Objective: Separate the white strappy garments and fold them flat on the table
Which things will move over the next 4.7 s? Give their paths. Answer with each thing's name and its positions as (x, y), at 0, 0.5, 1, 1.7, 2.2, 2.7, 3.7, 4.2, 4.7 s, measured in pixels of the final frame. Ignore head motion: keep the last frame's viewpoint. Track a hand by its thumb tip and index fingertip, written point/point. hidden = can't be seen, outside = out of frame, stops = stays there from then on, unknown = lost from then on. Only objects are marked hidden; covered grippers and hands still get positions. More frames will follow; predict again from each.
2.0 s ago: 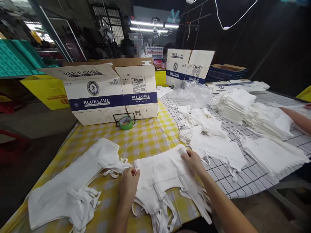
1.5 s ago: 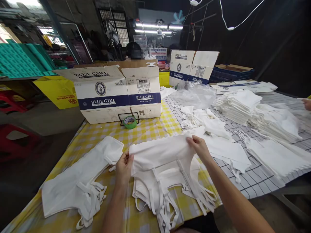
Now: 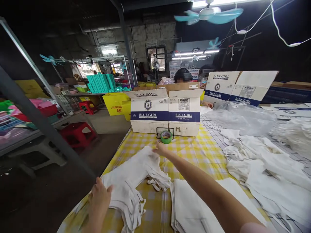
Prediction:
white strappy garment: (129, 173) (134, 169) (134, 169) (134, 169) (134, 169) (134, 169) hidden hidden hidden
white strappy garment: (194, 207) (194, 207) (205, 200) (206, 199) (211, 200) (212, 182) (169, 156) (132, 172) (137, 172)
left hand: (108, 181)/(98, 176) (172, 187)/(170, 188) (180, 186)/(178, 183) (182, 182)/(180, 181) (181, 182)/(179, 178) (181, 170)/(178, 170) (129, 154)/(126, 153) (103, 180)/(102, 184) unknown
right hand: (153, 150)/(153, 146) (225, 175)/(221, 169) (249, 194)/(245, 190) (247, 189)/(245, 189) (243, 185)/(242, 184) (254, 173)/(250, 175) (207, 131)/(203, 136) (156, 147)/(159, 149) (159, 150)/(158, 145)

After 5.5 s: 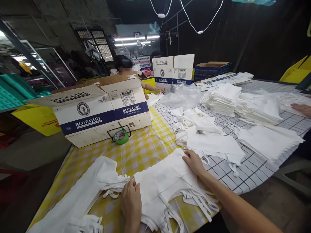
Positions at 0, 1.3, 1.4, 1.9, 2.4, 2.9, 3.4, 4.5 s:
white strappy garment: (163, 181) (153, 157) (148, 150) (130, 135) (82, 192) (73, 208) (65, 215) (65, 215)
left hand: (137, 183)/(136, 185) (124, 167)/(122, 169) (118, 160)/(116, 161) (88, 143)/(86, 143) outside outside (47, 227)/(44, 227) (136, 185)/(135, 177)
right hand: (185, 156)/(185, 156) (181, 137)/(178, 139) (179, 131)/(176, 133) (163, 111)/(160, 111) (123, 140)/(125, 142) (100, 161)/(103, 161) (128, 160)/(125, 156) (180, 155)/(182, 154)

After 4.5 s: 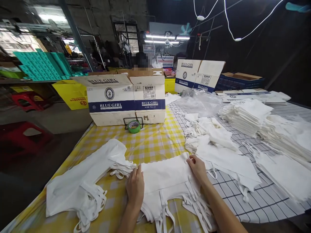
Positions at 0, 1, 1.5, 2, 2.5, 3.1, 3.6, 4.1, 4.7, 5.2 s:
white strappy garment: (166, 178) (160, 140) (140, 133) (97, 185) (88, 177) (82, 179) stops
left hand: (141, 173)/(140, 165) (127, 142)/(128, 141) (94, 139)/(98, 147) unknown
right hand: (188, 159)/(189, 158) (194, 126)/(191, 127) (176, 115)/(173, 118) (127, 145)/(133, 149) (111, 147)/(109, 144) (188, 158)/(189, 155) (188, 162)/(188, 162) (187, 157)/(188, 159) (189, 158)/(189, 158) (188, 159)/(188, 161)

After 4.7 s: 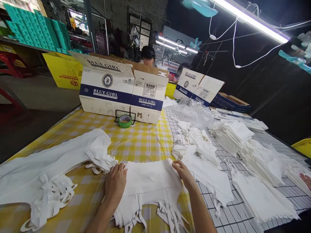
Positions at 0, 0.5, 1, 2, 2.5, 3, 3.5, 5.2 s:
white strappy garment: (148, 181) (151, 180) (150, 135) (59, 164) (55, 162) stops
white strappy garment: hidden hidden (142, 181) (142, 181) (142, 181) (142, 181) (144, 181) (143, 143)
right hand: (174, 164)/(174, 165) (172, 165)/(173, 167) (185, 131)/(182, 130) (100, 130)/(103, 135) (114, 140)/(113, 135) (173, 170)/(174, 169) (173, 166)/(174, 166) (185, 135)/(182, 139)

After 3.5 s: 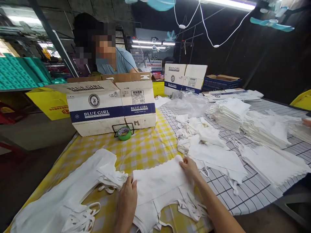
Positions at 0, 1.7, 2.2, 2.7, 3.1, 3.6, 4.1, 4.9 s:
white strappy garment: (159, 184) (145, 150) (102, 141) (55, 202) (68, 192) stops
left hand: (134, 181)/(134, 180) (109, 156)/(111, 154) (42, 157)/(48, 156) outside (35, 224)/(23, 221) (132, 188)/(128, 192) (132, 186)/(129, 187) (135, 183)/(130, 191)
right hand: (182, 162)/(183, 162) (181, 131)/(180, 135) (147, 115)/(147, 118) (91, 141)/(96, 145) (108, 160)/(108, 155) (184, 165)/(186, 165) (183, 162)/(180, 160) (181, 161)/(182, 164)

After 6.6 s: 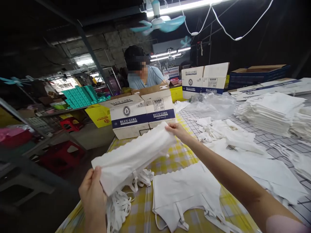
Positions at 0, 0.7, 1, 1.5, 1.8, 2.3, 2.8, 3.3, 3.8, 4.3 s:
white strappy garment: (135, 154) (115, 180) stops
white strappy garment: (184, 189) (184, 189) (184, 189) (184, 189) (180, 187) (181, 187) (180, 175) (183, 171) (183, 158) (171, 137)
left hand: (102, 166)/(103, 166) (88, 194)/(88, 194) (107, 185)/(104, 182) (158, 185)/(154, 189) (158, 183)/(157, 183) (160, 183)/(158, 191) (161, 174)/(159, 174) (159, 173)/(157, 164) (156, 161)/(156, 156) (146, 140)/(145, 138)
right hand: (167, 126)/(168, 131) (131, 156)/(132, 155) (152, 154)/(151, 149) (207, 169)/(209, 168) (206, 166)/(206, 168) (203, 164)/(203, 159) (207, 158)/(204, 149) (216, 158)/(217, 159) (214, 144)/(214, 145) (201, 124)/(200, 123)

